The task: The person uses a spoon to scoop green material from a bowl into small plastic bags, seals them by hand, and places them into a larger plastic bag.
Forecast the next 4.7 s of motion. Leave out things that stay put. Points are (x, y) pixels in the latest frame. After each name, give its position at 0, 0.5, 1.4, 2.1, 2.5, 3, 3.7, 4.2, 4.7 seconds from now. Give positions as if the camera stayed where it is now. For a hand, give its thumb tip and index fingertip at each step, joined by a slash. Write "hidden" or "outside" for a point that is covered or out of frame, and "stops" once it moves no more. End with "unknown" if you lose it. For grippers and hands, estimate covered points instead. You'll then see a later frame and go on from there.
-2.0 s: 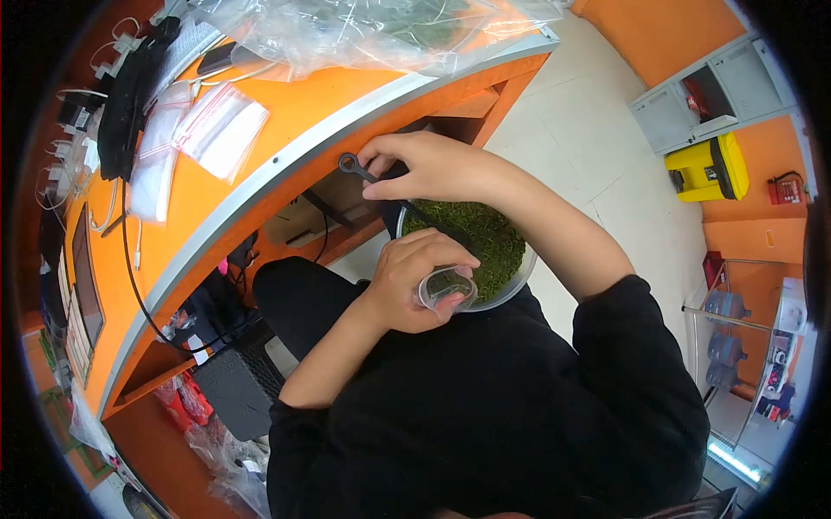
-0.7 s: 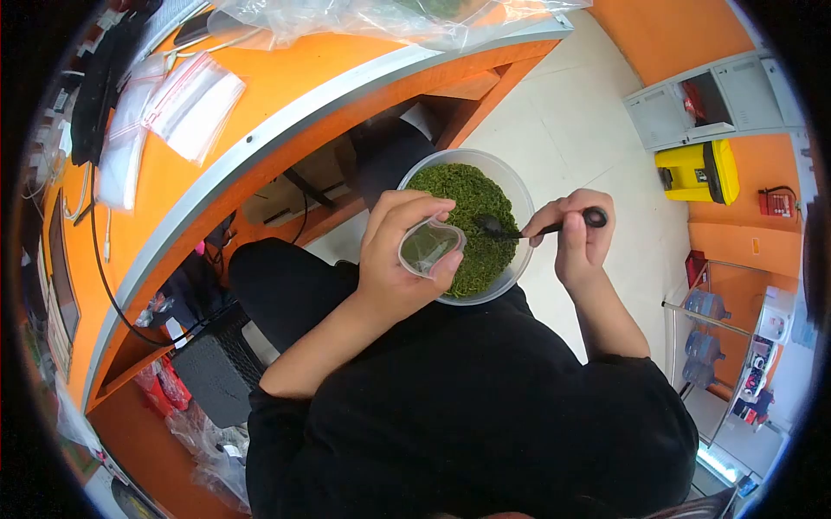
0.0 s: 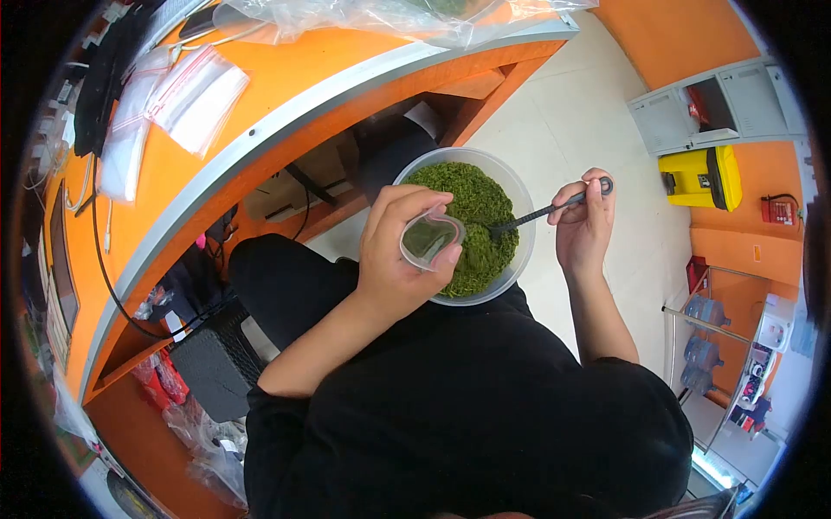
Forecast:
black long-handled spoon: (535, 214) (537, 208) (595, 202) (565, 234) (563, 243) (564, 217) (596, 169) (520, 184) (510, 193)
small clear zip bag: (431, 240) (427, 239) (471, 229) (473, 235) (473, 236) (467, 226) (455, 220) (495, 222) (482, 207)
left hand: (452, 247)/(442, 197) (457, 249)/(437, 191) (479, 247)/(470, 182) (492, 250)/(487, 174) (481, 246)/(481, 174) (471, 238)/(467, 162) (459, 237)/(453, 179) (481, 230)/(494, 205) (470, 202)/(464, 178)
right hand: (600, 181)/(586, 176) (608, 175)/(593, 168) (686, 183)/(677, 157) (674, 239)/(660, 197) (642, 266)/(622, 223) (661, 212)/(661, 189) (687, 170)/(686, 153) (537, 149)/(571, 120) (511, 206)/(515, 190)

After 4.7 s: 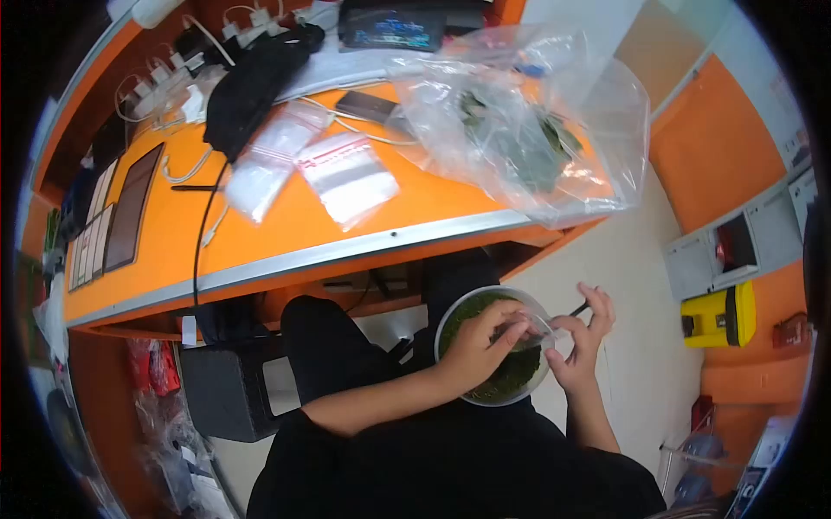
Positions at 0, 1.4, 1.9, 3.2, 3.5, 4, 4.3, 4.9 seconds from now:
small clear zip bag: (530, 333) (531, 365) (527, 358) (525, 368) (526, 373) (645, 174) (539, 121) hidden
large clear plastic bag: (526, 127) (526, 127) (526, 127) (526, 127) (526, 127) (526, 127) (523, 118) (534, 109)
left hand: (523, 329)/(523, 311) (526, 364)/(528, 359) (522, 353)/(521, 342) (524, 372)/(521, 368) (521, 376)/(518, 373) (505, 368)/(508, 337) (508, 368)/(509, 342) (513, 365)/(519, 346)
right hand: (549, 336)/(553, 326) (540, 372)/(549, 370) (551, 374)/(560, 369) (537, 376)/(542, 369) (530, 379)/(534, 374) (707, 195)/(693, 177) (530, 125)/(535, 102) (494, 190)/(477, 156)

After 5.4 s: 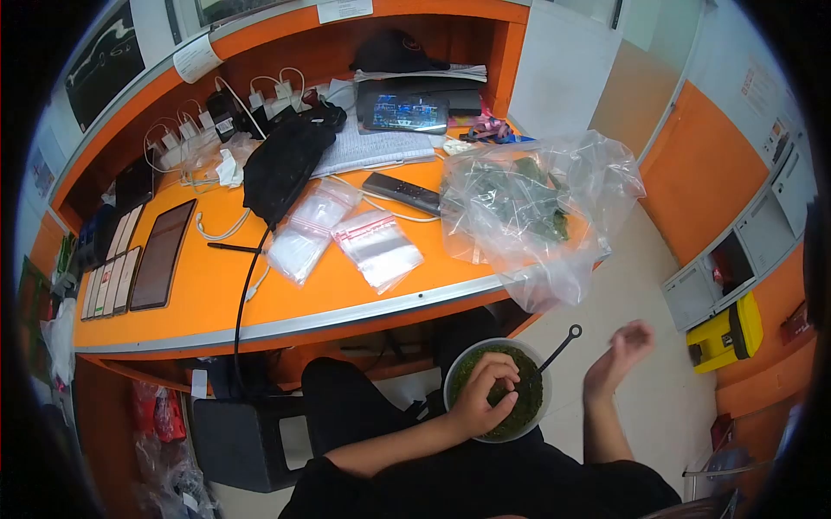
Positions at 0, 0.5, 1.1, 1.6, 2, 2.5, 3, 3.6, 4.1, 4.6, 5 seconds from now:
small clear zip bag: hidden hidden (483, 363) (521, 374) (527, 388) (521, 367) (527, 396) (521, 391) (520, 393) (522, 390) (508, 361)
left hand: (515, 393)/(515, 379) (424, 281)/(434, 266) (493, 357)/(496, 349) (516, 387)/(517, 375) (510, 389)/(514, 382) (516, 394)/(509, 392) (527, 404)/(517, 405) (529, 414)/(539, 371) (532, 407)/(535, 367) (525, 402)/(539, 363) (517, 376)/(517, 339)
right hand: (619, 336)/(640, 322) (549, 373)/(557, 336) (544, 393)/(545, 387) (523, 398)/(527, 383) (532, 385)/(537, 387) (531, 410)/(545, 394) (528, 402)/(534, 400) (529, 394)/(537, 394) (535, 400)/(527, 396) (541, 403)/(529, 398) (597, 323)/(607, 304)

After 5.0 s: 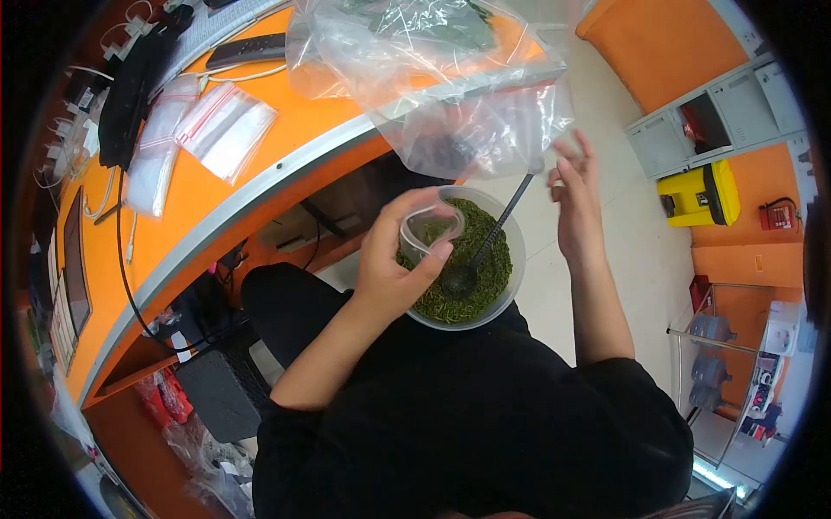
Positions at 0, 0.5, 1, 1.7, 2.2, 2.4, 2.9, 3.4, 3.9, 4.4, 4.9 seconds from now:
black long-handled spoon: (495, 231) (505, 239) (493, 254) (507, 230) (524, 228) (541, 230) (568, 216) (533, 243) (549, 233) (521, 233) (495, 211)
small clear zip bag: (431, 230) (401, 233) (408, 233) (400, 233) (411, 231) (428, 233) (465, 240) (465, 247) (458, 247) (439, 261) (440, 257)
left hand: (448, 251)/(438, 194) (426, 243)/(404, 193) (429, 241)/(410, 197) (425, 241)/(405, 198) (433, 240)/(416, 197) (442, 242)/(429, 196) (470, 262)/(472, 194) (479, 258)/(472, 191) (477, 254)/(462, 187) (433, 255)/(418, 190) (415, 265)/(430, 196)
right hand: (561, 161)/(573, 135) (524, 252)/(527, 245) (514, 252)/(510, 243) (564, 190)/(553, 184) (588, 185)/(575, 174) (608, 187)/(596, 172) (654, 189)/(643, 159) (591, 243)/(589, 207) (645, 225)/(636, 189) (551, 196)/(549, 165) (446, 291)/(443, 256)

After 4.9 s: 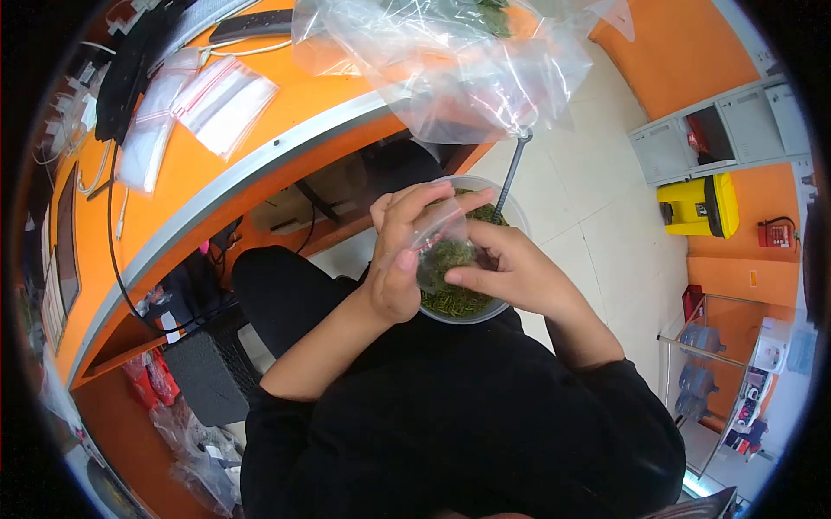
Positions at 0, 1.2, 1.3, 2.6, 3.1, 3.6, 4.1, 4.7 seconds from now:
small clear zip bag: (440, 247) (488, 221) (479, 229) (481, 262) (647, 65) outside hidden hidden
small clear zip bag: hidden hidden hidden hidden hidden hidden (200, 112) (444, 193)
large clear plastic bag: (445, 58) (445, 58) (445, 58) (445, 58) (445, 58) outside outside outside
left hand: (415, 254)/(434, 182) (476, 239)/(469, 217) (468, 236)/(464, 219) (467, 265)/(465, 262) (458, 272)/(460, 240) (459, 267)/(460, 251) (471, 266)/(443, 275) (429, 265)/(445, 228)
right hand: (445, 283)/(443, 246) (491, 224)/(495, 221) (487, 231)/(490, 224) (478, 266)/(483, 266) (729, 111)/(704, 85) outside (232, 106)/(221, 96) (490, 168)/(474, 174)

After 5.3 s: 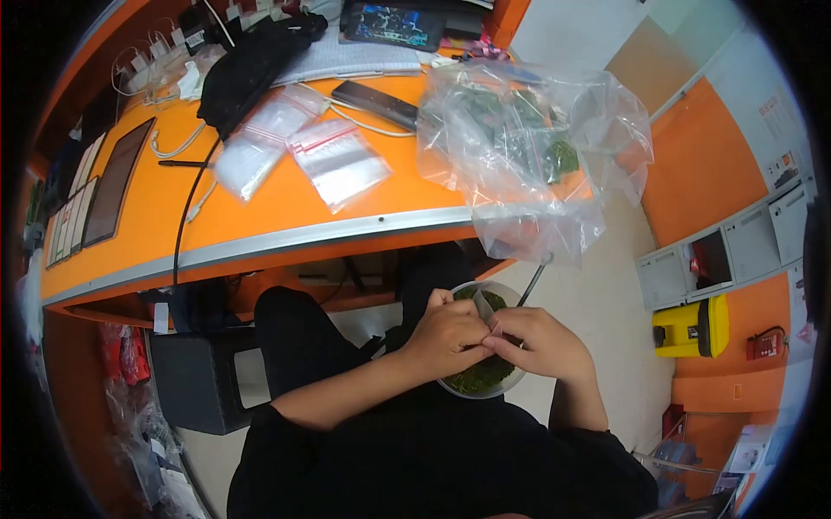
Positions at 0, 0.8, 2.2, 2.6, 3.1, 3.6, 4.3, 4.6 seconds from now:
black long-handled spoon: (525, 296) (525, 296) (525, 296) (525, 296) (531, 323) (494, 366) (510, 337) (526, 328)
small clear zip bag: (486, 311) (501, 348) (499, 340) (488, 334) (458, 303) stops
left hand: (496, 347)/(480, 345) (509, 379)/(515, 315) (505, 362)/(515, 313) (489, 355)/(504, 296) (477, 315)/(465, 271) stops
right hand: (489, 346)/(501, 339) (517, 346)/(521, 350) (520, 355)/(502, 347) (552, 265)/(559, 240) (543, 335)/(543, 331) (510, 382)/(512, 378) (553, 318)/(555, 306) (574, 305)/(573, 295)

